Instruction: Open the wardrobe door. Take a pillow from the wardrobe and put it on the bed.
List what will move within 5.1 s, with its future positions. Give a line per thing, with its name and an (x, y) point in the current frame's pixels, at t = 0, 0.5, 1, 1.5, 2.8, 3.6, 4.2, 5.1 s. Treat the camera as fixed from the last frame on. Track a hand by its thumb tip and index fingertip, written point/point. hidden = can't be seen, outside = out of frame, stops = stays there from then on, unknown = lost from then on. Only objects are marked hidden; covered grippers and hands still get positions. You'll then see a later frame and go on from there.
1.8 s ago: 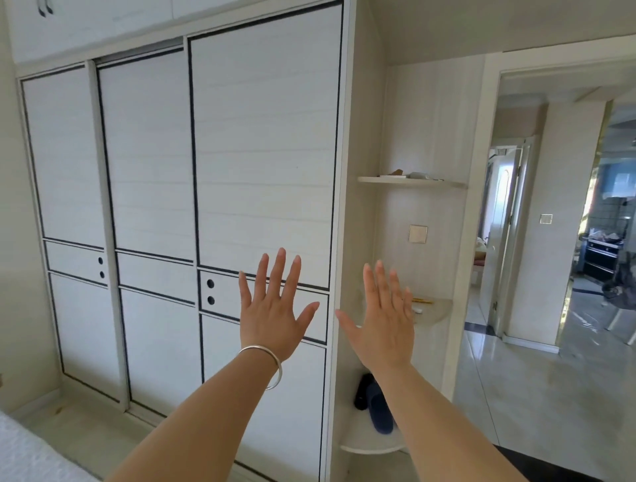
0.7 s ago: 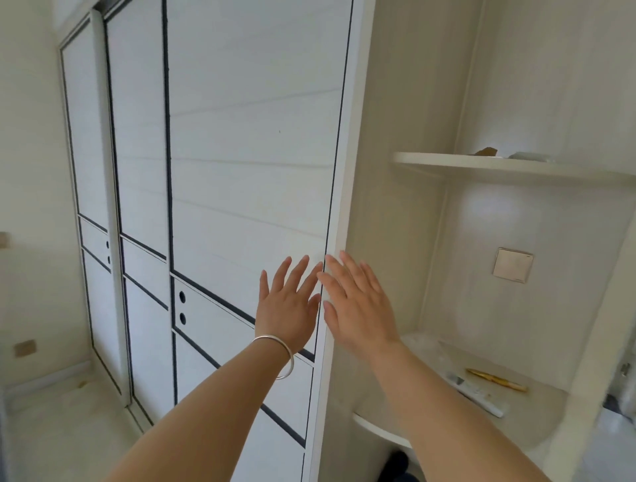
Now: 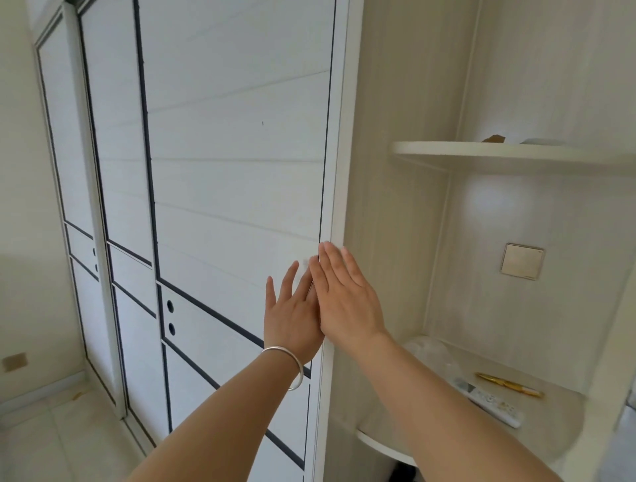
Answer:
white sliding wardrobe door with black trim: (235, 253) (226, 252) (211, 250) (184, 240) (133, 219) (133, 229) stops
pink pillow with blue quilted panel: hidden hidden (331, 318) (331, 318) (331, 318) (331, 318) (320, 340) (315, 348)
left hand: (323, 301)/(322, 261) (312, 301)/(303, 261) (285, 293)/(267, 249) (243, 278)/(226, 239) (167, 241)/(155, 220) (183, 255)/(175, 229) (254, 273)/(247, 268) (232, 287)/(226, 317)
right hand: (320, 287)/(320, 251) (292, 272)/(300, 235) (273, 271)/(294, 256) (226, 258)/(246, 255) (158, 232)/(171, 234) (173, 237)/(174, 247) (274, 270)/(285, 264) (284, 251)/(306, 252)

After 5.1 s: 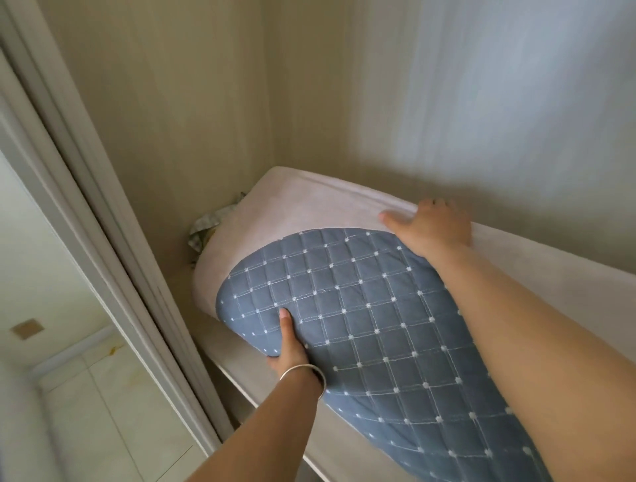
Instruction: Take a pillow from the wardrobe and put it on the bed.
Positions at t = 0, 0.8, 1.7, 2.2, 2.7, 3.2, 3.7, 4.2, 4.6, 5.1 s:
pink pillow with blue quilted panel: (397, 328) (347, 282) outside outside outside outside outside outside outside outside
left hand: (283, 305)/(275, 348) (163, 75)/(83, 129) unknown
right hand: (384, 211)/(426, 206) (517, 143)/(522, 210) unknown

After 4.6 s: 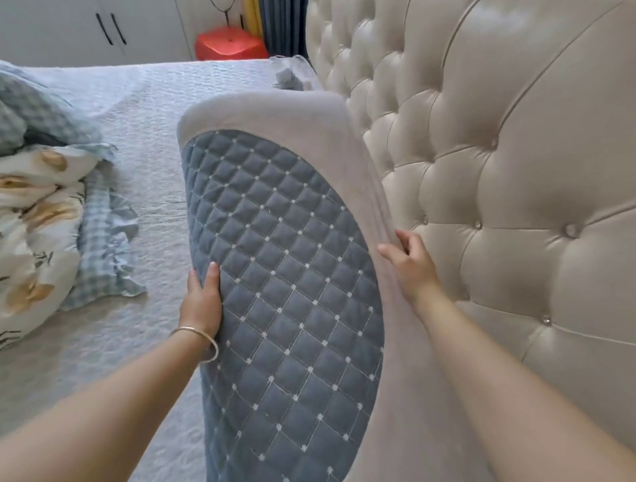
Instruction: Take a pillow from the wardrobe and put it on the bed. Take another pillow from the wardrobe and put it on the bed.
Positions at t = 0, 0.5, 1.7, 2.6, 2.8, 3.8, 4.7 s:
pink pillow with blue quilted panel: (308, 298) (344, 273) (310, 314) stops
left hand: (211, 262)/(196, 264) (310, 242)/(272, 244) (235, 423)/(242, 340) unknown
right hand: (378, 242)/(392, 227) (379, 234)/(399, 213) (295, 455)/(411, 410) unknown

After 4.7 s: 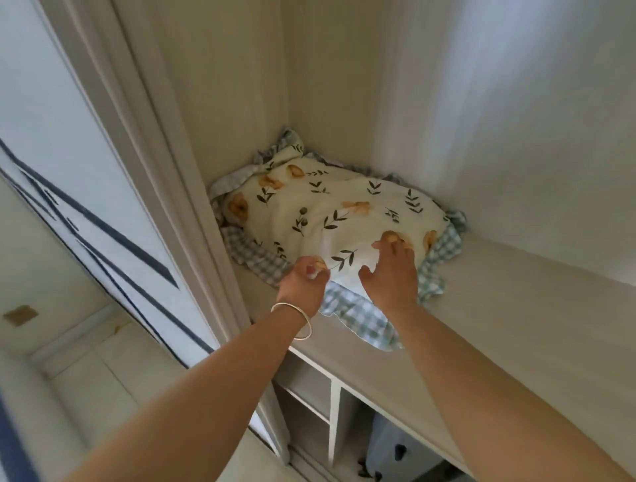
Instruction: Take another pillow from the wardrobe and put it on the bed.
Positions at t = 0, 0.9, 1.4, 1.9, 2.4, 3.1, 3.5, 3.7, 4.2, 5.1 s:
floral pillow with checked ruffle: (338, 229) (365, 250) (399, 294) (398, 303) (395, 314) (447, 349) outside outside hidden outside
left hand: (324, 267)/(320, 260) (331, 244)/(301, 242) (366, 251)/(317, 248) (371, 251)/(321, 250) (369, 261)/(338, 274) (382, 284)/(324, 266) outside/(239, 453) unknown
right hand: (365, 266)/(376, 244) (388, 275)/(395, 279) (354, 349)/(361, 349) (443, 256)/(446, 255) (436, 248)/(434, 268) (578, 285)/(546, 295) outside/(602, 372) outside/(602, 460) outside outside

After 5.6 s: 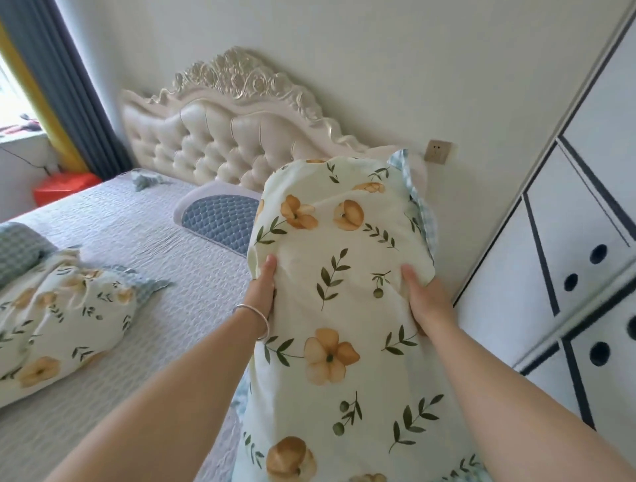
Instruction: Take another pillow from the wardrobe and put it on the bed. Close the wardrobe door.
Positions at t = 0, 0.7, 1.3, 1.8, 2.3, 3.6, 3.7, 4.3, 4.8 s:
floral pillow with checked ruffle: (343, 318) (302, 208) (283, 195) (261, 198) (257, 206) (252, 203) stops
left hand: (273, 247)/(287, 266) (256, 181)/(239, 194) (258, 181)/(239, 196) (243, 184)/(224, 198) (241, 198)/(223, 210) (333, 180)/(320, 168) (344, 182)/(332, 169) (463, 307)/(455, 272) outside
right hand: (405, 259)/(409, 269) (319, 179)/(328, 190) (286, 174)/(290, 175) (261, 176)/(261, 168) (262, 184)/(262, 180) (360, 180)/(369, 168) (373, 185)/(384, 173) (479, 345)/(509, 327) outside

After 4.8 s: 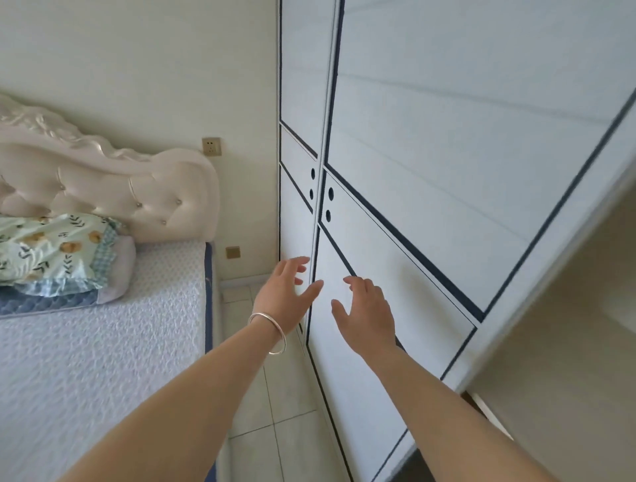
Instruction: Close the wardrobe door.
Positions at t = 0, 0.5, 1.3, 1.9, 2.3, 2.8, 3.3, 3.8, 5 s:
white sliding wardrobe door with black trim: (427, 204) (427, 204) (398, 184) (419, 193) (472, 225) (594, 289) outside outside outside
left hand: (320, 278)/(309, 256) (427, 307)/(421, 277) (513, 299)/(524, 243) (582, 339)/(626, 280) outside unknown
right hand: (336, 295)/(346, 274) (451, 342)/(450, 319) (539, 246)/(565, 254) (626, 299)/outside outside unknown

